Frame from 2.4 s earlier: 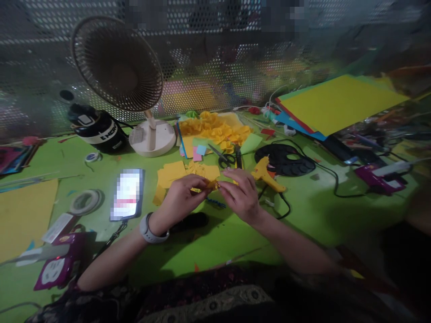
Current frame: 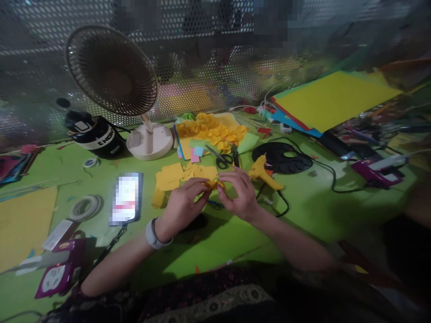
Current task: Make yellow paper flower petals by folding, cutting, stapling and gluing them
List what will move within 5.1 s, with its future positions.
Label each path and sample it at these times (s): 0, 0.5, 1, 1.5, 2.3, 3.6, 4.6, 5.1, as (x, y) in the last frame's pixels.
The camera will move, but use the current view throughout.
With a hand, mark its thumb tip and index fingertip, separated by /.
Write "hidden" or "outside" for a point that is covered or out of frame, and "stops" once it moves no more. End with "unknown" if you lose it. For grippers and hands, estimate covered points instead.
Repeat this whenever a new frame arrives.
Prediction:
small folded yellow paper petal: (213, 184) (214, 183) (213, 175) (211, 176) (202, 137) hidden hidden hidden
yellow paper square: hidden hidden hidden hidden hidden (165, 180) (163, 170) (158, 178)
left hand: (209, 191)/(211, 193) (211, 192)/(212, 194) (204, 183)/(206, 182) (202, 187)/(208, 182) (158, 200)/(163, 195) (142, 186)/(145, 182) (144, 184)/(149, 180) (159, 187)/(154, 172)
right hand: (219, 186)/(217, 181) (219, 185)/(216, 179) (222, 180)/(222, 170) (218, 182)/(218, 171) (201, 139)/(203, 139) (181, 174)/(183, 177) (177, 166)/(179, 169) (166, 186)/(168, 187)

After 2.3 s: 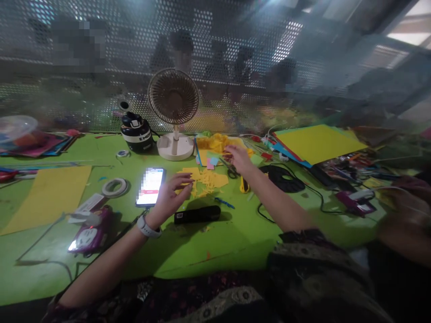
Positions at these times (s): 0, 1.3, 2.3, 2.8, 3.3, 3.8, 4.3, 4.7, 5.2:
yellow paper square: hidden (188, 177) (189, 169) (186, 173) (185, 173) (186, 176) (186, 178) (192, 183) (194, 185)
left hand: (193, 185)/(195, 183) (178, 174)/(179, 172) (178, 174)/(179, 173) (189, 178)/(182, 168) (184, 174)/(184, 181) (176, 170)/(177, 173) (189, 181)/(190, 185) (186, 176)/(196, 179) (198, 189)/(200, 190)
right hand: (223, 150)/(224, 151) (199, 177)/(199, 180) (198, 169)/(198, 172) (191, 180)/(192, 182) (193, 172)/(194, 167) (197, 177)/(203, 178) (195, 186)/(188, 186) (197, 184)/(200, 187) (198, 185)/(205, 191)

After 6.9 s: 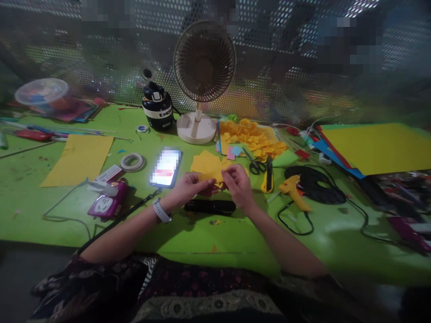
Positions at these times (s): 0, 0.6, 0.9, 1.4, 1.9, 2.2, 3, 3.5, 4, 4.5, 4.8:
left hand: (216, 182)/(216, 184) (217, 182)/(214, 186) (217, 181)/(215, 187) (215, 182)/(214, 184) (216, 184)/(214, 185) (213, 184)/(210, 186) (205, 170)/(201, 172) (211, 172)/(204, 179) (213, 176)/(204, 182) (208, 169)/(205, 175) (207, 170)/(205, 175)
right hand: (221, 172)/(225, 175) (214, 180)/(224, 185) (216, 177)/(224, 188) (215, 179)/(223, 188) (213, 181)/(217, 187) (212, 183)/(218, 189) (223, 171)/(224, 180) (213, 187)/(214, 194) (218, 187)/(210, 183) (224, 182)/(220, 173) (222, 183)/(219, 174)

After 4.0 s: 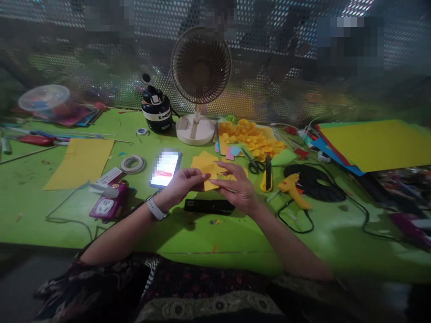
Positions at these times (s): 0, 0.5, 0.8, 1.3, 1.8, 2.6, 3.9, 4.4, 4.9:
yellow paper square: (210, 180) (210, 177) (210, 177) (212, 179) (214, 180) (208, 183) (212, 183) (212, 183) (216, 188)
left hand: (211, 176)/(202, 181) (206, 169)/(203, 175) (206, 170)/(204, 175) (208, 174)/(207, 179) (209, 176)/(208, 181) (211, 179)/(201, 186) (216, 186)/(219, 191) (215, 186)/(218, 190) (218, 191)/(219, 197)
right hand: (217, 186)/(208, 183) (222, 181)/(218, 172) (221, 182)/(217, 174) (217, 182)/(216, 186) (217, 179)/(220, 189) (215, 189)/(205, 189) (214, 181)/(217, 182) (214, 182)/(218, 181) (214, 180)/(221, 188)

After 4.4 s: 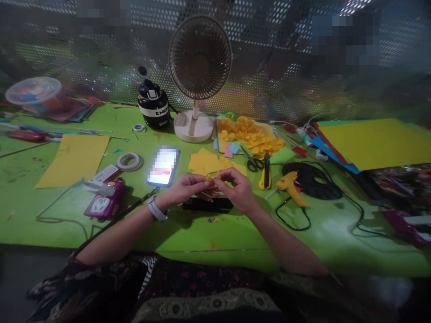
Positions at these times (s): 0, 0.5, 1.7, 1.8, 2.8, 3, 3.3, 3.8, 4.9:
yellow paper square: (211, 181) (215, 186) (213, 182) (212, 181) (200, 177) (201, 178) (203, 179) (204, 178) (210, 179)
black-handled scissors: (251, 160) (251, 160) (251, 160) (251, 160) (249, 159) (251, 160) (253, 162) (233, 175) (224, 188)
left hand: (213, 184)/(217, 188) (217, 189)/(217, 195) (215, 181)/(207, 185) (215, 179)/(208, 182) (206, 171)/(199, 169) (204, 171)/(199, 169) (206, 174)/(200, 170) (206, 172)/(198, 170) (209, 173)/(200, 175)
right hand: (213, 180)/(217, 179) (213, 178)/(220, 186) (214, 177)/(220, 188) (214, 176)/(221, 186) (252, 166)/(257, 163) unknown

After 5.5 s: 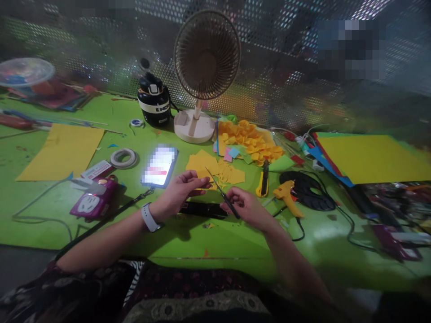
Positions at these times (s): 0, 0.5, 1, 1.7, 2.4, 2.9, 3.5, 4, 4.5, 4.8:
yellow paper square: (208, 184) (208, 184) (209, 185) (208, 185) (207, 184) (206, 183) (206, 182) (201, 177) (198, 178) (197, 181)
black-handled scissors: (223, 194) (224, 195) (224, 195) (226, 197) (228, 197) (229, 197) (230, 197) (243, 178) (244, 157) (238, 157)
left hand: (209, 179)/(199, 180) (209, 179)/(199, 179) (212, 183)/(204, 184) (210, 182)/(204, 181) (208, 179)/(203, 179) (207, 179)/(203, 178) (206, 178)/(203, 177) (198, 164)/(202, 169) (200, 171)/(200, 167) (203, 174)/(195, 174)
right hand: (215, 209)/(228, 204) (216, 209)/(228, 205) (216, 210)/(228, 205) (218, 211)/(230, 206) (220, 210)/(233, 207) (220, 210)/(233, 208) (222, 207)/(233, 205) (234, 176)/(244, 181) (241, 159)/(246, 163) (241, 161)/(244, 163)

